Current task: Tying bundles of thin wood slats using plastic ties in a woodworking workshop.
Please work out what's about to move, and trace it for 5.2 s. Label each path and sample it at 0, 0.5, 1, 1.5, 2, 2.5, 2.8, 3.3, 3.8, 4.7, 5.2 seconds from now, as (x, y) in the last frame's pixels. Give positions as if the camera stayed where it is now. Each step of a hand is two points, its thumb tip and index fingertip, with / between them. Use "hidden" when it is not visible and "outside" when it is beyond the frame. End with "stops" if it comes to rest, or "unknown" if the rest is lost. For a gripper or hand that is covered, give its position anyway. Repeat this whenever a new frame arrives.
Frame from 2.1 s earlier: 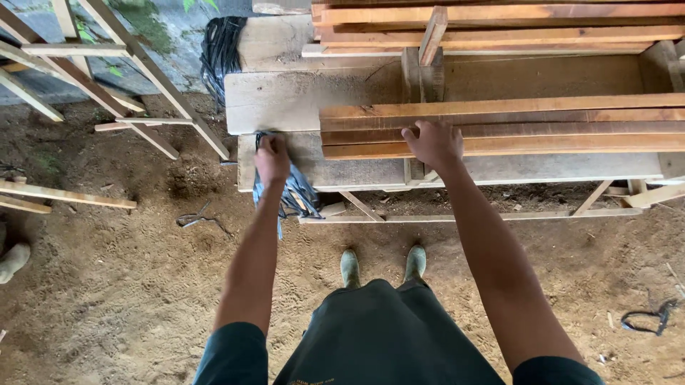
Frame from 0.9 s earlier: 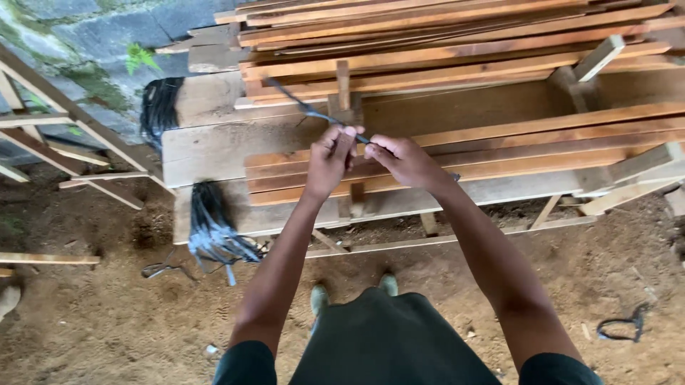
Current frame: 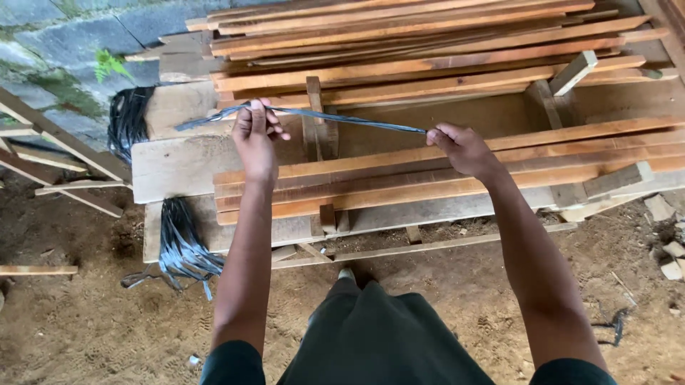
black plastic tie strip: (316, 114) (305, 104) (339, 111) (405, 103) (430, 106) (456, 81) (452, 98) (443, 120) (415, 147) (401, 160) (415, 162)
left hand: (252, 101)/(269, 102) (238, 93)/(255, 94) (269, 93)/(283, 95) (382, 96)/(392, 98) (414, 100)/(421, 101) (388, 110)/(390, 110) (386, 140)/(386, 142) (411, 220)/(412, 218) (401, 216)/(399, 211) (391, 225)/(399, 219) (390, 229)/(397, 224)
right hand: (431, 135)/(433, 147) (445, 124)/(449, 132) (486, 134)/(488, 145) (447, 121)/(448, 102) (445, 117)/(441, 110) (470, 80)/(467, 77) (458, 97)/(454, 94) (439, 125)/(433, 124) (424, 147)/(418, 151) (405, 156)/(411, 164) (416, 176)/(414, 163)

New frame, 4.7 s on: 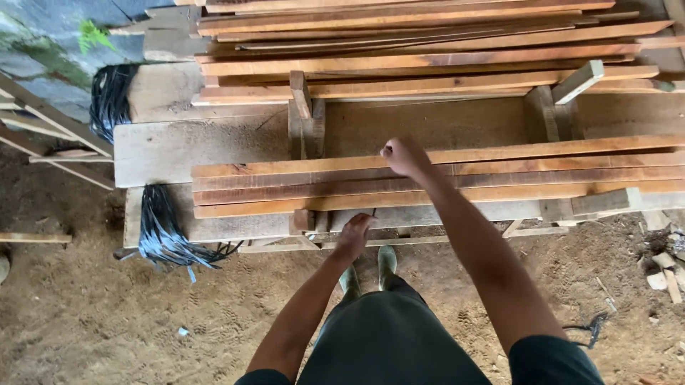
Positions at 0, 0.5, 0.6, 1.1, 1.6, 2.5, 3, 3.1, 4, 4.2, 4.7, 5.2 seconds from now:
black plastic tie strip: (383, 158) (395, 164) (392, 165) (393, 170) (378, 181) (374, 172) (368, 163) (367, 160) (369, 153) (370, 157) stops
left hand: (369, 225)/(378, 218) (366, 229)/(374, 225) (364, 229)/(372, 225) (363, 233)/(372, 229) (371, 250)/(378, 244) (371, 173)/(368, 174) (361, 138)/(360, 138) (361, 138)/(356, 145) (370, 132)/(369, 129) (372, 133)/(370, 128) (376, 127)/(374, 134) (378, 140)/(381, 146)
right hand: (387, 155)/(392, 163) (392, 180)/(391, 165) (388, 184)/(382, 179) (393, 191)/(386, 187) (375, 188)/(368, 189) (382, 146)/(373, 143) (373, 130)/(374, 136) (371, 130)/(376, 138) (379, 129)/(383, 127) (384, 133)/(385, 126) (380, 135)/(378, 128) (387, 120)/(386, 130)

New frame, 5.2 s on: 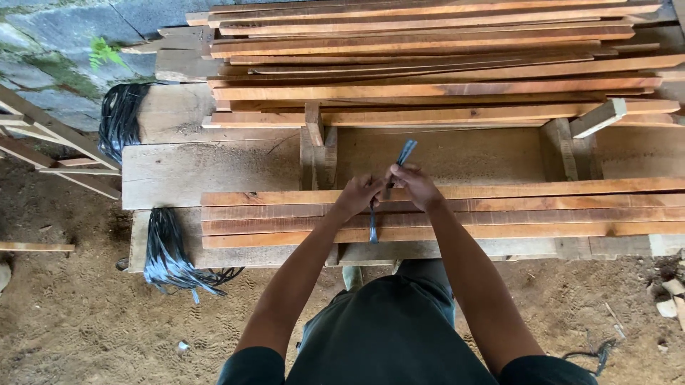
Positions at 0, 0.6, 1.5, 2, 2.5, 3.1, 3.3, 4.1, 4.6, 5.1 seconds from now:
left hand: (379, 182)/(382, 187) (376, 179)/(378, 197) (362, 167)/(372, 176) (373, 168)/(376, 178) (369, 170)/(366, 175) (364, 173)/(365, 181) (366, 171)/(364, 179) (361, 174)/(360, 182) (365, 180)/(360, 191) (372, 203)/(361, 210)
right hand: (389, 165)/(387, 174) (377, 175)/(390, 191) (372, 175)/(379, 171) (371, 162)/(381, 175) (369, 172)/(372, 171) (377, 158)/(376, 164) (376, 168)/(374, 167) (373, 167)/(380, 173) stops

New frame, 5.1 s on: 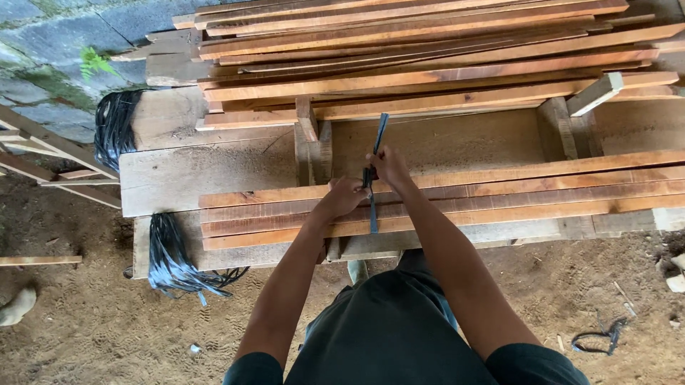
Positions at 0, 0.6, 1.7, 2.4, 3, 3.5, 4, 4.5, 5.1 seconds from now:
black plastic tie strip: (371, 188) (363, 188) (367, 190) (361, 178) (361, 181) (358, 181) (360, 186) stops
left hand: (369, 192)/(358, 200) (349, 158)/(347, 164) (346, 165)/(356, 175) (354, 176)/(365, 190) (353, 181)/(364, 193) (349, 174)/(360, 188) (354, 186)/(361, 201) (348, 181)/(360, 193) (350, 187)/(359, 201)
right hand: (370, 153)/(378, 161) (362, 161)/(373, 164) (371, 141)/(369, 154) (364, 130)/(365, 137) (352, 138)/(354, 152) (353, 142)/(355, 152) (357, 137)/(356, 153) (348, 142)/(350, 155) (355, 140)/(351, 154)

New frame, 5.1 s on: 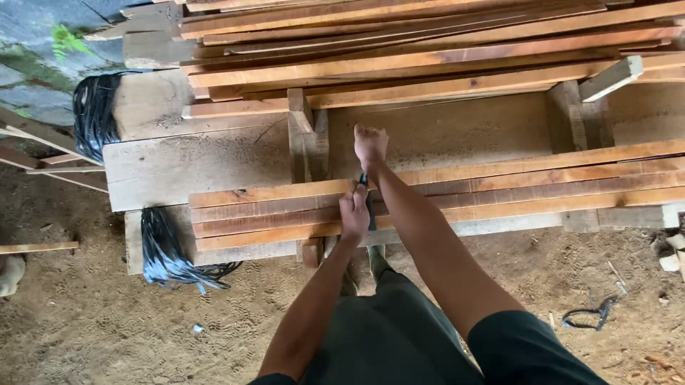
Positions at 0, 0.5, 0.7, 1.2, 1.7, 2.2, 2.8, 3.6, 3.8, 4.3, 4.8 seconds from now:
black plastic tie strip: (365, 185) (360, 181) (361, 177) (366, 184) (363, 181) (366, 184) (367, 185) (368, 188) (366, 187) (360, 183) (381, 180)
left hand: (357, 184)/(367, 199) (352, 180)/(366, 190) (353, 179)/(366, 191) (361, 185)/(368, 202) (356, 182)/(370, 192) (352, 178)/(360, 190) (354, 183)/(364, 198) (360, 187)/(369, 194) (357, 185)/(366, 198) (359, 183)/(368, 190) (383, 184)/(379, 175)
right hand: (360, 130)/(356, 145) (352, 129)/(354, 143) (352, 133)/(354, 147) (364, 131)/(361, 143) (356, 133)/(354, 147) (362, 126)/(360, 138) (357, 129)/(357, 146) (361, 133)/(360, 148) (361, 134)/(359, 149) (358, 130)/(358, 145) (384, 130)/(386, 143)

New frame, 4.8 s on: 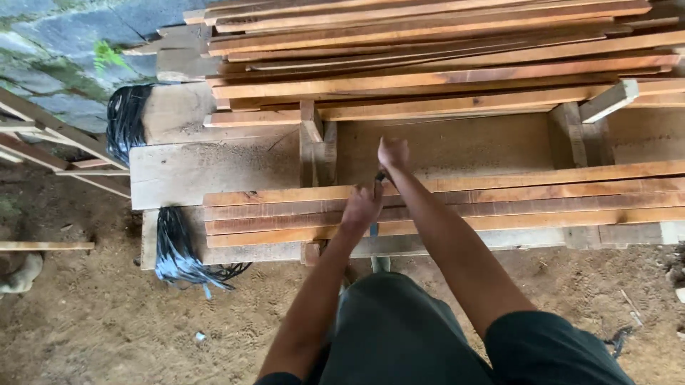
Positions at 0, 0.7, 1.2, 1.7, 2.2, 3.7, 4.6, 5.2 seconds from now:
black plastic tie strip: (378, 185) (372, 197) (361, 192) (366, 193) (371, 199) (366, 195) (366, 205) (366, 204)
left hand: (378, 188)/(375, 180) (357, 157)/(357, 166) (347, 173)/(348, 173) (362, 181)/(361, 192) (365, 180)/(364, 183) (365, 189)/(363, 182) stops
right hand: (383, 138)/(385, 151) (374, 195)/(374, 201) (369, 203)/(366, 198) (371, 208)/(370, 200) (374, 200)/(370, 199) (359, 164)/(362, 162) (367, 188)/(365, 190) (366, 187)/(363, 185)

